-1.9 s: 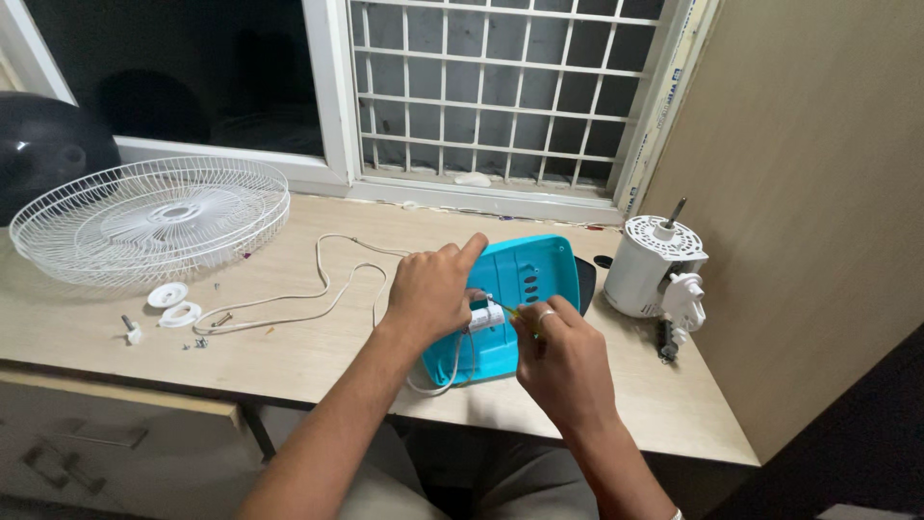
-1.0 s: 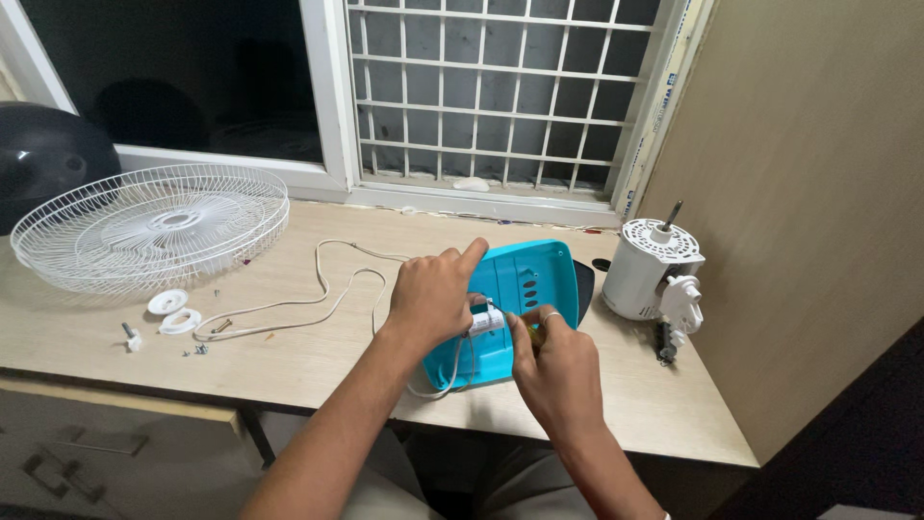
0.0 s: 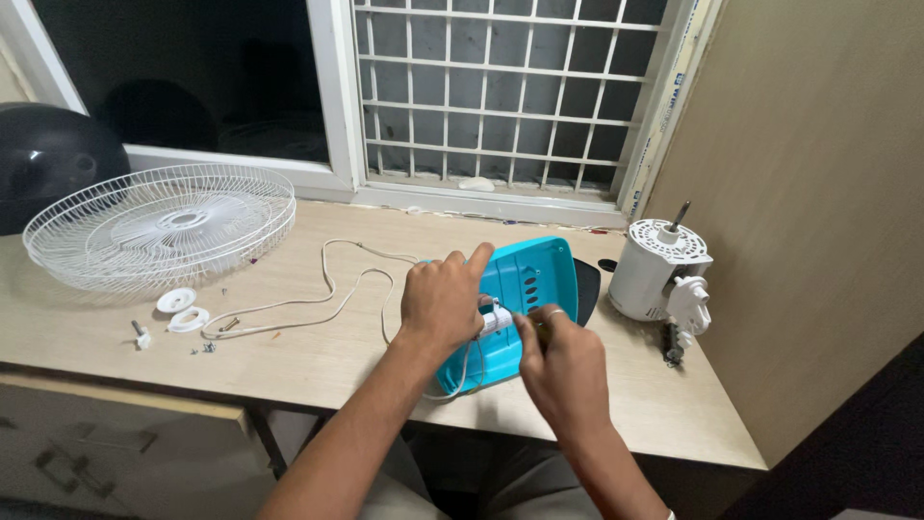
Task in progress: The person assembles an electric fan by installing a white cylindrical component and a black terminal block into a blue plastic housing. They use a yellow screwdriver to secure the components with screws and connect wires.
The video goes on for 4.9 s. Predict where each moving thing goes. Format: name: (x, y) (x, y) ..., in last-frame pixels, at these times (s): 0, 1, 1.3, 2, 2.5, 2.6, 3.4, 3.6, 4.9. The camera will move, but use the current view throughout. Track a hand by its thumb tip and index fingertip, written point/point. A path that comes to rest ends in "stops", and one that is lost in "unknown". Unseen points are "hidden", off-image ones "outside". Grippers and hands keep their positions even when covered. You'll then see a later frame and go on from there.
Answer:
left hand: (484, 308)/(483, 255) (491, 307)/(480, 263) (492, 313)/(479, 266) (492, 311)/(478, 266) (496, 312)/(481, 267) (495, 308)/(480, 263) (467, 299)/(479, 262) (468, 299)/(479, 264) (468, 306)/(478, 264)
right hand: (518, 317)/(529, 320) (524, 316)/(547, 320) (525, 324)/(535, 323) (529, 326)/(535, 319) (530, 313)/(537, 319) (523, 317)/(546, 310) (521, 324)/(545, 318) (516, 326)/(535, 315) (516, 307)/(525, 310)

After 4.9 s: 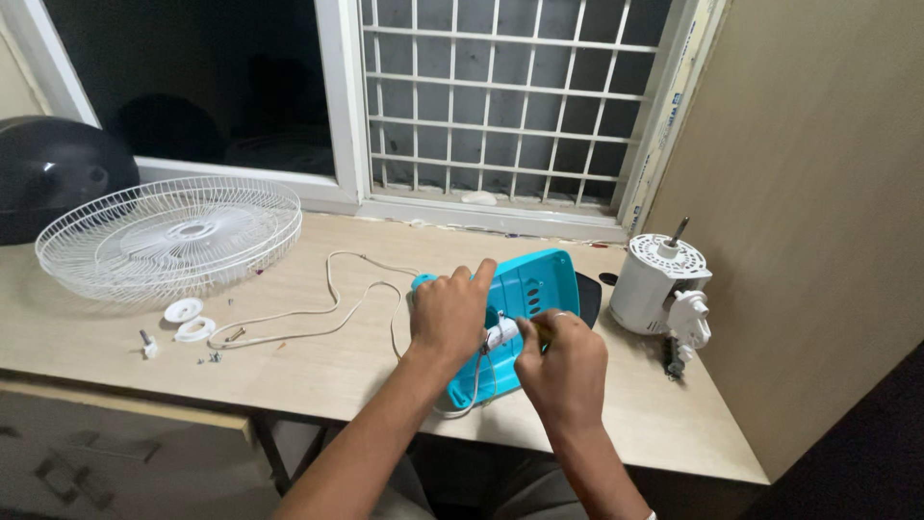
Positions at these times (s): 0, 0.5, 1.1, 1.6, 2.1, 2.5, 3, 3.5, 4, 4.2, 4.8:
yellow screwdriver: (539, 331) (540, 333) (536, 334) (538, 329) (528, 328) (545, 336) (532, 328) (545, 339) (527, 327) stops

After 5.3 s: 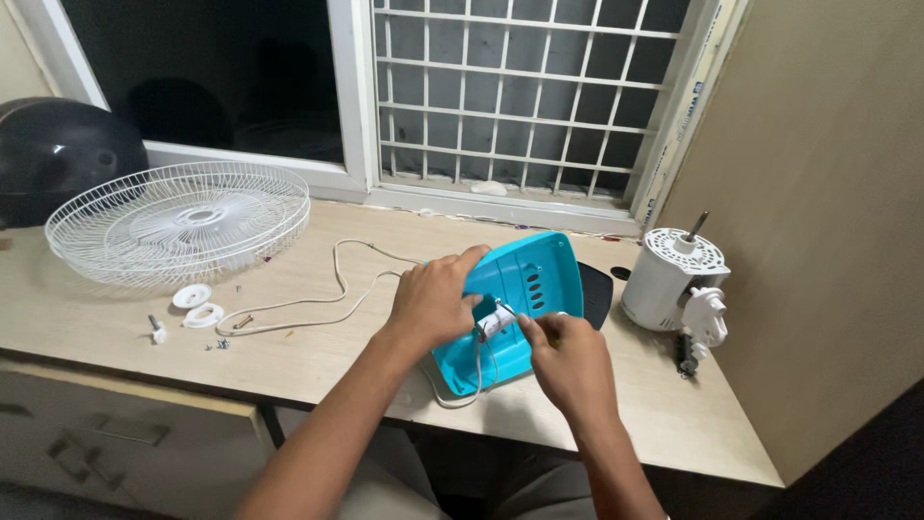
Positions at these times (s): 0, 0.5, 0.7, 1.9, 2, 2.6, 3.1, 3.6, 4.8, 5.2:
blue plastic fan housing: (508, 308) (494, 321) (496, 321) (485, 323) (484, 323) (485, 322) (484, 323) (481, 322) (434, 315) (436, 314)
yellow screwdriver: (517, 316) (580, 349) (585, 356) (569, 357) (569, 356) (569, 355) (570, 356) (569, 356) (555, 341) (543, 340)
white cylindrical capacitor: (495, 321) (485, 330) (486, 325) (472, 331) (470, 331) (468, 330) (466, 329) (465, 330) (418, 317) (414, 314)
white power cord: (346, 299) (346, 299) (346, 299) (340, 299) (341, 299) (344, 297) (343, 298) (342, 298) (324, 297) (331, 296)
left hand: (478, 302)/(486, 251) (447, 325)/(415, 265) (454, 420)/(405, 305) (386, 345)/(380, 331) (379, 337)/(366, 328) (364, 335)/(363, 329) (386, 394)/(381, 342) (388, 355)/(387, 346) (377, 367)/(340, 343) (358, 340)/(334, 307)
right hand: (525, 319)/(536, 328) (568, 333)/(554, 353) (570, 344)/(564, 358) (544, 353)/(558, 357) (545, 353)/(558, 358) (546, 354)/(561, 358) (546, 356)/(562, 361) (544, 354)/(559, 360) (543, 343)/(548, 343) (536, 345)/(542, 338)

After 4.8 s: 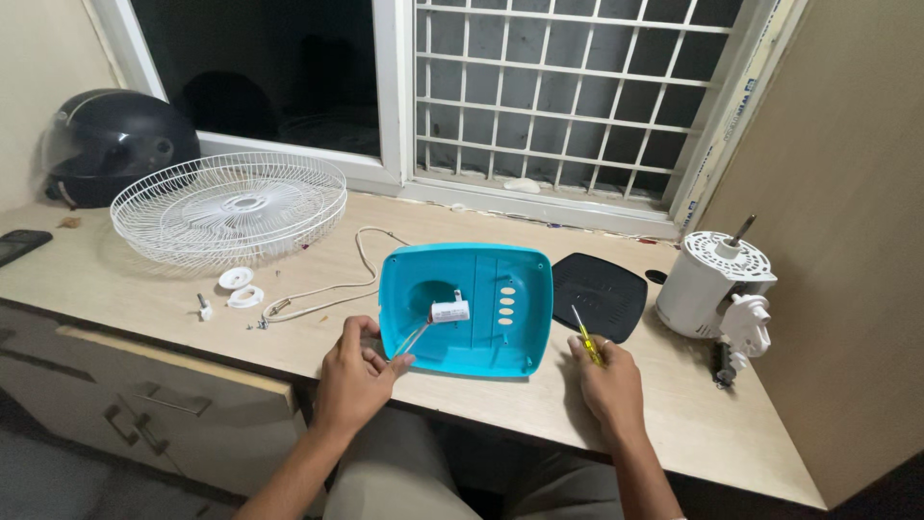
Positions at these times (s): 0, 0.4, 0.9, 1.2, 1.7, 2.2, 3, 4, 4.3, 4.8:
blue plastic fan housing: (466, 309) (468, 309) (467, 311) (475, 296) (491, 306) (488, 305) (463, 306) (469, 301) stops
yellow screwdriver: (588, 342) (575, 341) (578, 344) (567, 347) (567, 348) (564, 347) (555, 351) (716, 366) (695, 384) (610, 350)
black terminal block with white buttons: (725, 365) (725, 365) (725, 365) (725, 365) (725, 365) (725, 365) (725, 365) (713, 363) (649, 345) (534, 333)
white cylindrical capacitor: (450, 311) (447, 307) (443, 303) (452, 296) (473, 308) (467, 306) (445, 305) (454, 304) stops
left hand: (409, 358)/(374, 332) (391, 329)/(369, 296) (393, 314)/(394, 313) (402, 313)/(407, 317) (403, 319)/(396, 310) (387, 329)/(390, 320) (368, 297)/(356, 290) (512, 358)/(507, 347) (512, 359)/(509, 344) (525, 350)/(519, 329)
right hand: (576, 344)/(580, 345) (568, 345)/(574, 339) (570, 347)/(574, 337) (549, 342)/(554, 342) (552, 342)/(565, 345) (550, 340)/(562, 341) (542, 351)/(544, 342) (692, 381)/(701, 384) (655, 372)/(652, 361) (566, 342)/(556, 324)

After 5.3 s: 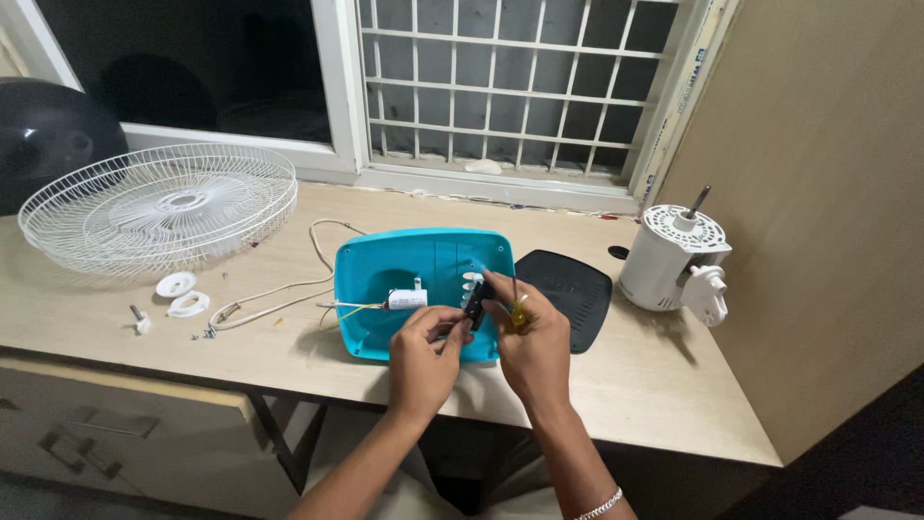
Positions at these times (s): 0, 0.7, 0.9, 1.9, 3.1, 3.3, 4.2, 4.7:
yellow screwdriver: (517, 312) (515, 318) (513, 320) (511, 325) (497, 325) (567, 338) (580, 365) (507, 336)
left hand: (465, 323)/(465, 316) (466, 319)/(464, 315) (465, 319)/(464, 315) (469, 322)/(469, 318) (476, 296)/(461, 230) stops
right hand: (490, 307)/(487, 273) (488, 311)/(485, 272) (489, 314)/(483, 271) (488, 321)/(486, 275) (486, 325)/(484, 271) (548, 315)/(541, 290) (554, 343)/(544, 348) (492, 329)/(491, 326)

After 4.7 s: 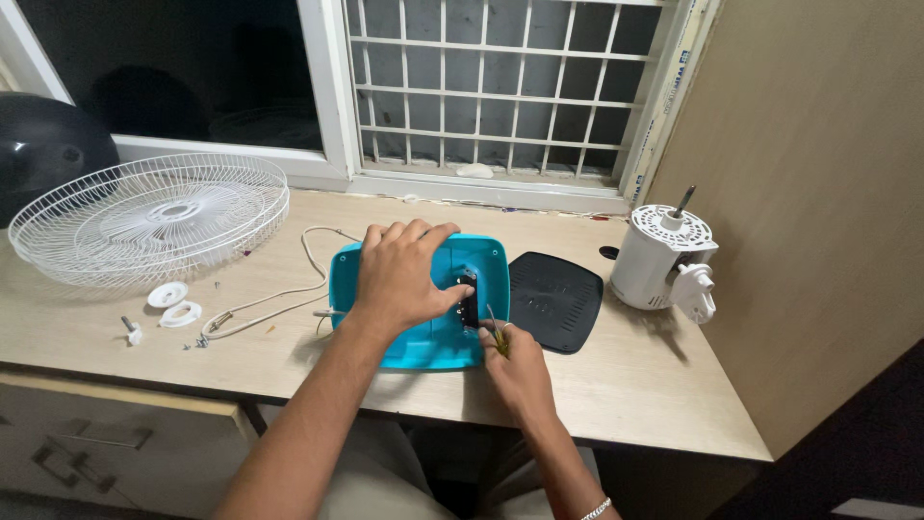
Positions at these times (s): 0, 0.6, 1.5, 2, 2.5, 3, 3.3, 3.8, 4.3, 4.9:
left hand: (467, 295)/(452, 232) (468, 297)/(453, 229) (439, 283)/(461, 228) (439, 282)/(462, 228) (445, 297)/(459, 229) stops

